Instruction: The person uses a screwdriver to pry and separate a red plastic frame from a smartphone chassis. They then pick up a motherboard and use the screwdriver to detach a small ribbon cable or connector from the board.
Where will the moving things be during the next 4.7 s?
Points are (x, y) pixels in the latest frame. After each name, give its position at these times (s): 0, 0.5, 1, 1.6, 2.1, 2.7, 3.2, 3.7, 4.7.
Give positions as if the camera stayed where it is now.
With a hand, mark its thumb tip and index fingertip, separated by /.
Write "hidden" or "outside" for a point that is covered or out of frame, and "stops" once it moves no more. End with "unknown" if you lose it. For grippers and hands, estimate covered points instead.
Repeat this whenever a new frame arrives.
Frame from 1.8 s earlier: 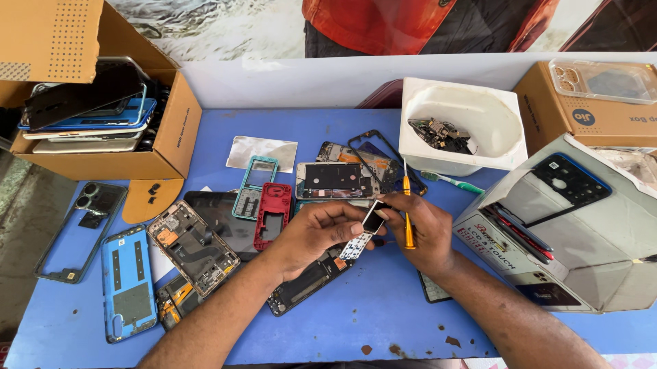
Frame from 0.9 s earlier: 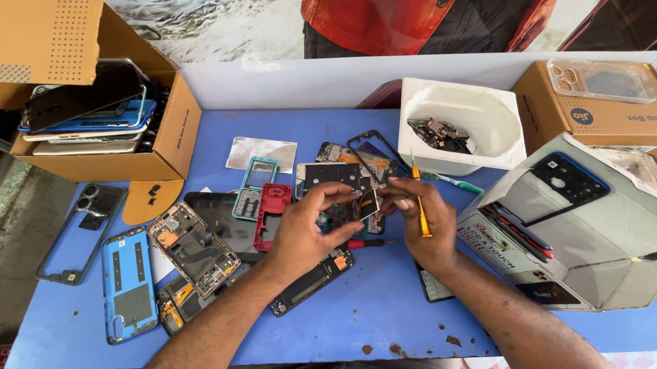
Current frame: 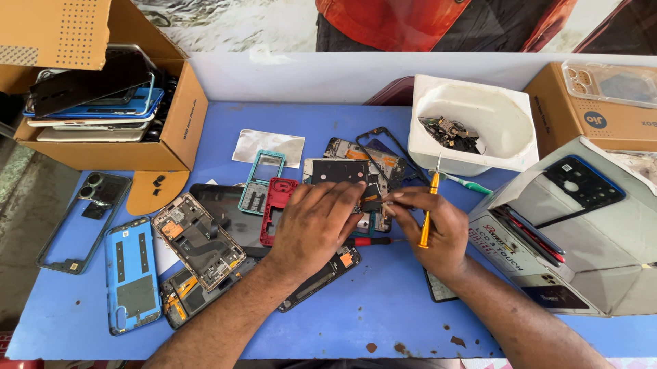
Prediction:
small phone motherboard with screen: (359, 200) (362, 197) (361, 195) (356, 193) (354, 190) (351, 188) (353, 190) (356, 194) (354, 198)
left hand: (362, 218)/(359, 186) (358, 215)/(356, 193) (356, 212)/(353, 192) (353, 209)/(348, 192) (351, 209)/(353, 187) (349, 206)/(345, 184) (352, 209)/(347, 188) (356, 212)/(352, 192) (353, 212)/(347, 187)
right hand: (391, 207)/(404, 198) (384, 210)/(399, 196) (386, 205)/(399, 194) (386, 206)/(398, 196) (388, 204)/(396, 191) (400, 200)/(399, 184) (390, 205)/(395, 185) (388, 206)/(395, 193) (386, 208)/(392, 199)

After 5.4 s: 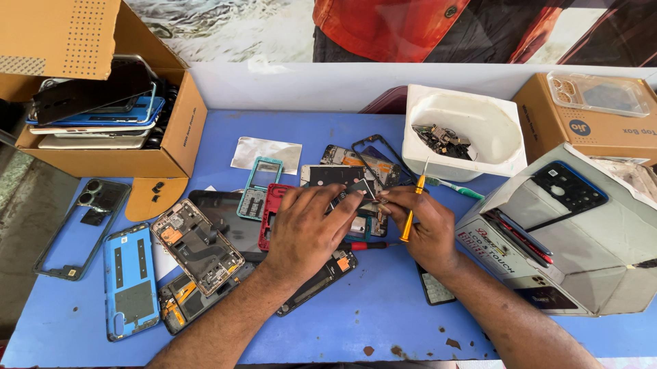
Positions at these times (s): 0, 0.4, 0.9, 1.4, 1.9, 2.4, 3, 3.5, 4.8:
orange precision screwdriver: (415, 202) (415, 201) (415, 202) (414, 201) (415, 199) (418, 199) (427, 196) (422, 199) (398, 212)
small phone motherboard with screen: (352, 199) (353, 198) (352, 199) (352, 199) (350, 200) (350, 205) (367, 229) (367, 220) (352, 196)
left hand: (353, 216)/(356, 193) (354, 216)/(355, 196) (354, 218)/(355, 197) (354, 219)/(351, 198) (355, 217)/(349, 196) (350, 209)/(347, 188) (365, 226)/(367, 213) (356, 215)/(361, 208) (340, 196)/(341, 192)
right hand: (384, 206)/(389, 196) (385, 205)/(389, 193) (386, 204)/(390, 193) (384, 204)/(389, 189) (386, 204)/(390, 187) (390, 202)/(392, 187) (403, 201)/(399, 180) (395, 212)/(395, 187) (366, 233)/(372, 209)

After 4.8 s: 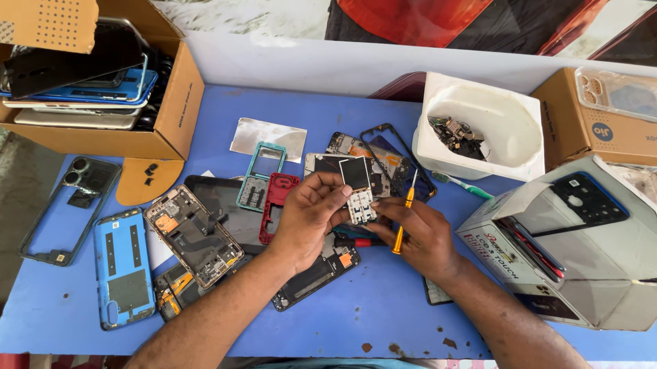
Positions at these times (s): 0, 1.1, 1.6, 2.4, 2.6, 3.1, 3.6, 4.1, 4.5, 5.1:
orange precision screwdriver: (407, 211) (416, 230) (407, 230) (432, 244) (450, 232) (428, 239) (405, 246) (399, 251) stops
small phone motherboard with screen: (358, 191) (360, 200) (361, 194) (357, 200) (356, 200) (348, 189) (343, 185) (337, 180) (340, 181) (342, 184)
left hand: (346, 189)/(346, 185) (350, 197)/(351, 183) (351, 197)/(349, 179) (352, 213)/(358, 177) (348, 208)/(359, 174) (339, 193)/(352, 166) (334, 196)/(347, 164) (326, 180)/(340, 155) (328, 182)/(342, 158) (334, 186)/(345, 160)
right hand: (370, 230)/(380, 206) (377, 228)/(387, 221) (381, 236)/(382, 222) (395, 269)/(402, 224) (468, 263)/(434, 202) (417, 232)/(415, 214) (387, 240)/(388, 225) (380, 243)/(383, 231) stops

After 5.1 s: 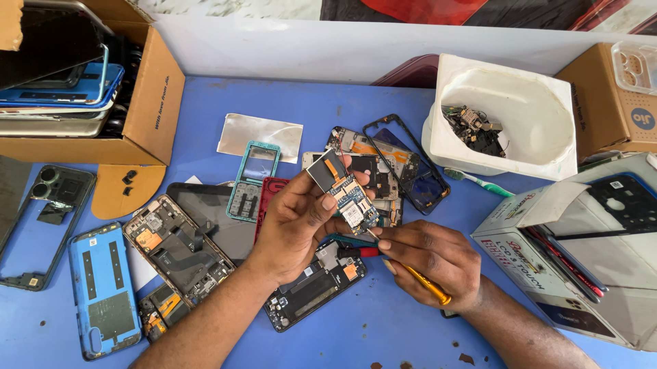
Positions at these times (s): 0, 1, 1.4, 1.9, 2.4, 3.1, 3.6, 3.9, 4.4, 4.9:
orange precision screwdriver: (409, 268) (396, 271) (397, 271) (398, 272) (396, 267) (397, 267) (397, 268) (397, 267) (399, 266) (405, 267)
right hand: (383, 257)/(387, 244) (374, 266)/(371, 258) (367, 269)/(372, 256) (368, 270)/(374, 259) (370, 271)/(370, 252) (369, 273)/(370, 252) (373, 271)/(369, 252) (372, 272)/(369, 251) (374, 271)/(371, 250) (378, 270)/(378, 252)

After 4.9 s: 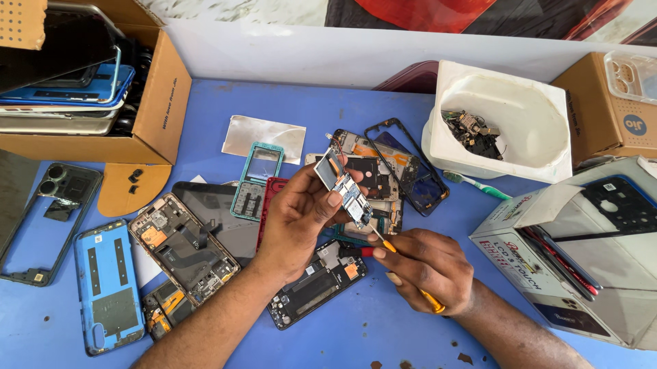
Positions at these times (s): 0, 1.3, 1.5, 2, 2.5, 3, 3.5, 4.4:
orange precision screwdriver: (406, 265) (414, 267) (414, 266) (423, 262) (426, 256) (439, 248) (428, 221) (425, 217)
small phone motherboard with screen: (344, 189) (346, 193) (347, 193) (351, 199) (359, 206) (359, 203) (376, 229) (376, 236)
left hand: (338, 193)/(344, 164) (334, 196)/(353, 166) (334, 197)/(353, 166) (342, 210)/(360, 171) (356, 221)/(369, 185) (354, 220)/(368, 179) (371, 246)/(382, 205) (374, 246)/(388, 213)
right hand: (379, 269)/(380, 250) (394, 258)/(402, 242) (393, 255)/(401, 243) (403, 248)/(407, 239) (407, 242)/(409, 231) (420, 235)/(417, 219) (403, 224)/(391, 212) (399, 228)/(393, 216)

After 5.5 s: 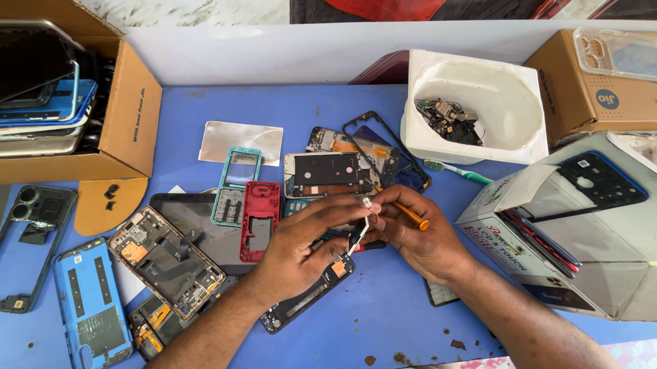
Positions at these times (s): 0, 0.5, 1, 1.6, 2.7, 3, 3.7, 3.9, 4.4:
orange precision screwdriver: (402, 208) (400, 207) (403, 208) (411, 204) (394, 227) (396, 217) (401, 209) (407, 212) (383, 240)
small phone motherboard with screen: (357, 234) (361, 236) (359, 233) (339, 205) (324, 191) (328, 195) (324, 190) (321, 186) (332, 195)
left hand: (353, 244)/(365, 211) (355, 249)/(368, 212) (355, 244)/(366, 209) (332, 221)/(344, 181) (307, 192)/(338, 181) (312, 197)/(341, 177) (313, 192)/(342, 181) (308, 190)/(333, 172) (317, 197)/(347, 186)
right hand: (379, 221)/(372, 208) (378, 221)/(372, 206) (380, 216)/(371, 207) (402, 201)/(376, 187) (389, 228)/(387, 218) (396, 211)/(387, 211) (405, 201)/(394, 205) (399, 213)/(399, 201) (371, 234)/(374, 225)

